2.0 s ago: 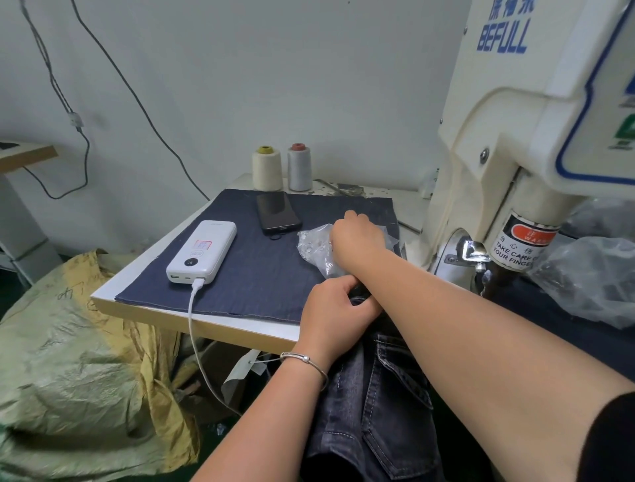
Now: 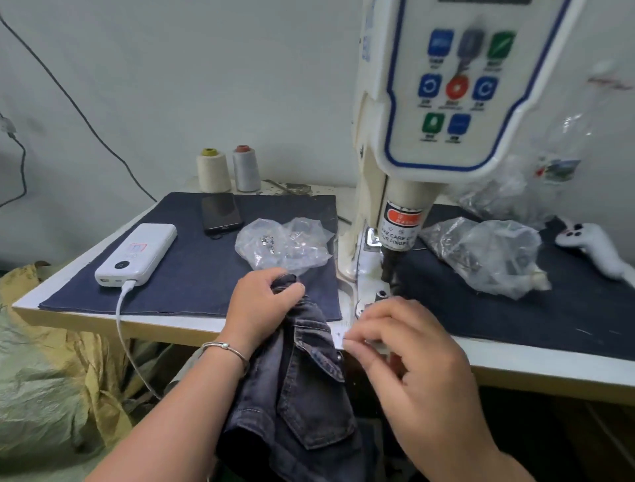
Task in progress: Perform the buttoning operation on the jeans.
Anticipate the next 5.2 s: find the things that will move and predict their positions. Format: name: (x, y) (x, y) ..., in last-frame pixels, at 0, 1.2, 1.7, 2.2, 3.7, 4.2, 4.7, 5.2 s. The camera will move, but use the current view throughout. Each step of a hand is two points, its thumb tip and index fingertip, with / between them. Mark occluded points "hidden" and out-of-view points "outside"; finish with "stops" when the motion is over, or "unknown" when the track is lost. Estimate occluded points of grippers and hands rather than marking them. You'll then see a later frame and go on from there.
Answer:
dark denim shorts: (296, 388) (296, 395) (284, 407) outside outside (412, 417) (398, 382) (397, 385)
small silver rivet tack: (344, 344) (384, 291) (389, 298) (389, 298) (389, 298) hidden hidden hidden
left hand: (299, 284)/(286, 298) (300, 285)/(281, 299) (312, 293)/(292, 311) (375, 414)/(398, 394) (417, 452)/(416, 424) (364, 286)/(376, 317) (367, 273)/(371, 283) (362, 282)/(350, 307)
right hand: (348, 336)/(352, 343) (380, 287)/(388, 288) (471, 320)/(471, 325) (449, 414)/(444, 351) (526, 428)/(473, 375) (454, 296)/(432, 300) (427, 287)/(416, 280) (428, 318)/(411, 304)

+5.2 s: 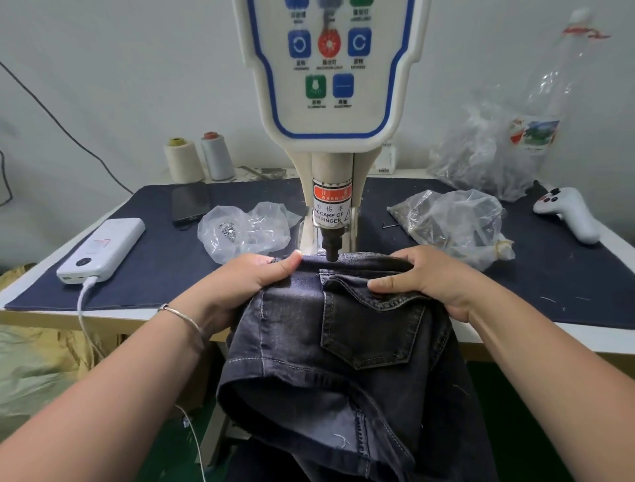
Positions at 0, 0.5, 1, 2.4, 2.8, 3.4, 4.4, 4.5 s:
dark denim shorts: (345, 363) (354, 359) (352, 363) (350, 366) (351, 364) (351, 368) (319, 376) (315, 378)
left hand: (306, 263)/(304, 289) (305, 250)/(299, 279) (295, 259)/(283, 283) (296, 265)/(298, 267) (295, 265)/(296, 271) (295, 265)/(297, 271) (288, 253)/(295, 278) (292, 259)/(293, 284)
right hand: (372, 295)/(366, 282) (368, 255)/(387, 280) (377, 254)/(388, 280) (380, 257)/(399, 283) (380, 256)/(402, 282) (380, 255)/(403, 280) (368, 257)/(358, 281) (361, 276)/(353, 306)

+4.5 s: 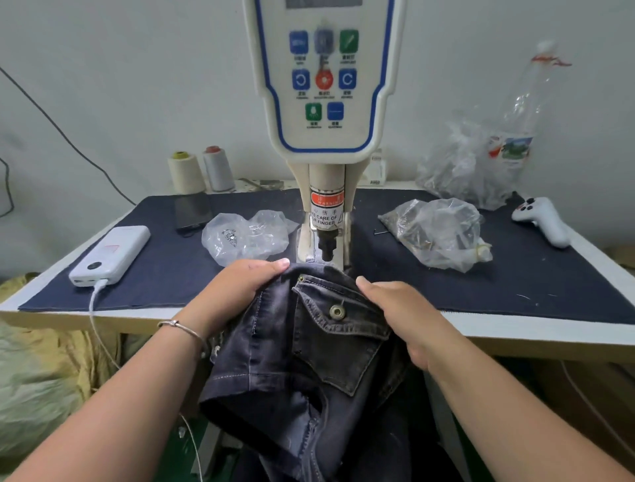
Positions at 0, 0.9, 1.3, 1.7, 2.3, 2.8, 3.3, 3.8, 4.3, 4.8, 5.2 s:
dark denim shorts: (313, 368) (324, 442) (362, 465) (388, 459) (370, 460) (371, 460) (374, 475) (375, 478) (354, 477) (341, 460) (245, 405)
left hand: (292, 260)/(292, 284) (288, 386)/(312, 355) (305, 407)/(332, 373) outside/(357, 310) (333, 354)/(323, 361) (340, 371)/(321, 371) (331, 397)/(330, 372) (294, 409)/(328, 374) (383, 464)/(368, 417) (314, 460)/(345, 419) (231, 369)/(244, 356)
right hand: (353, 274)/(347, 303) (400, 348)/(403, 361) (426, 360)/(419, 373) (410, 356)/(370, 364) (405, 366)/(377, 377) (393, 400)/(378, 398) (401, 385)/(409, 405) (392, 379)/(405, 402) (366, 377)/(364, 392) (404, 449)/(391, 422) (456, 272)/(448, 273)

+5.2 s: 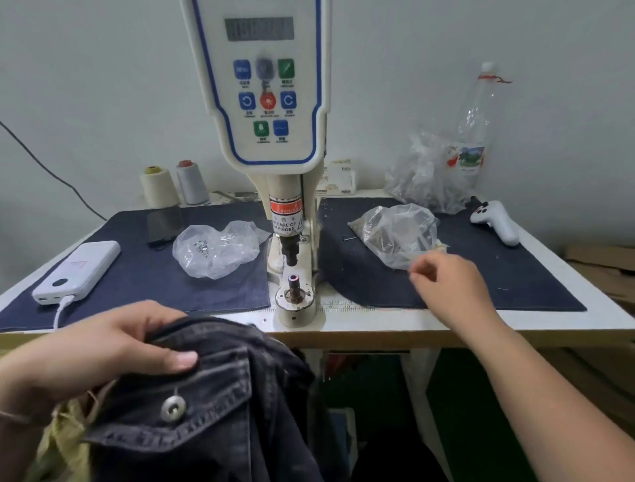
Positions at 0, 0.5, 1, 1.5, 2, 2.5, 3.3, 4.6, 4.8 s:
dark denim shorts: (208, 407) (215, 346) (224, 353) (225, 359) (225, 355) (226, 355) (223, 352) (224, 358) (224, 358)
left hand: (192, 372)/(208, 361) (206, 268)/(201, 274) (220, 280)/(208, 291) stops
right hand: (413, 271)/(406, 273) (391, 247)/(397, 251) (399, 247)/(402, 248) (405, 245)/(398, 249) (390, 249)/(394, 253) (401, 245)/(403, 247) (337, 279)/(336, 277) (311, 271)/(311, 274) (297, 272)/(301, 274)

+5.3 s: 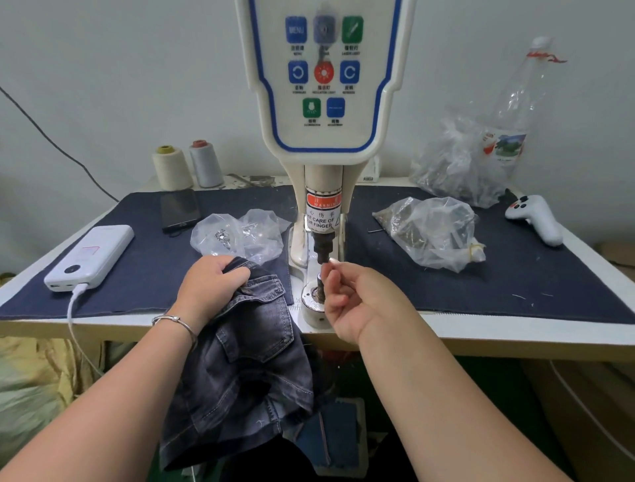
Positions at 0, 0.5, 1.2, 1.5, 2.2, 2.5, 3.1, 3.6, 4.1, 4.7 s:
dark denim shorts: (243, 363) (246, 364) (245, 360) (247, 366) (253, 356) (255, 358) (257, 359) (257, 359) (250, 362) (252, 356)
left hand: (242, 274)/(229, 284) (241, 275)/(229, 284) (242, 274)/(225, 280) (243, 269)/(239, 282) (250, 264)/(229, 285) (250, 265)/(233, 283) (250, 264)/(238, 280) (249, 265)/(238, 282) stops
right hand: (322, 266)/(323, 268) (326, 270)/(322, 266) (304, 291)/(298, 300) (234, 218)/(210, 216) (235, 227)/(233, 226) (239, 226)/(235, 223) (231, 231)/(221, 238) (229, 230)/(223, 236) (231, 228)/(231, 226) (227, 232)/(225, 230)

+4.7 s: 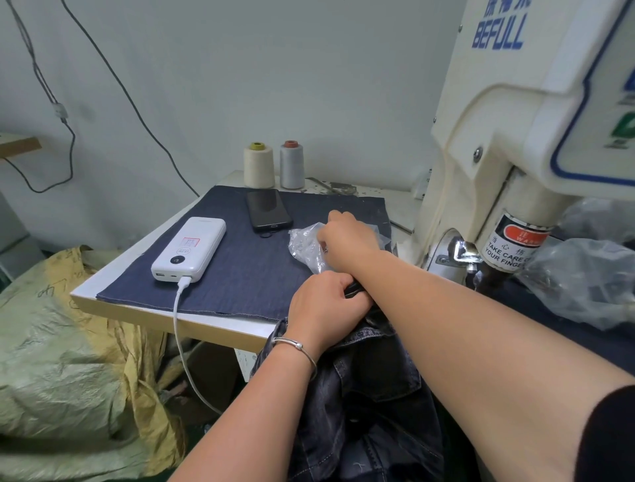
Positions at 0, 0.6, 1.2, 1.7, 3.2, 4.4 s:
dark denim shorts: (367, 393) (367, 394) (367, 396) (346, 429) (359, 390) (355, 395)
small silver rivet tack: hidden hidden hidden hidden (556, 344) (481, 311)
left hand: (366, 290)/(347, 305) (364, 290)/(345, 311) (367, 293)/(347, 310) (347, 281)/(355, 289) (358, 296)/(350, 304) (359, 296)/(340, 304)
right hand: (328, 242)/(323, 239) (330, 242)/(324, 245) (332, 237)/(327, 239) (340, 253)/(332, 247) (549, 341)/(550, 331) (470, 311)/(479, 313)

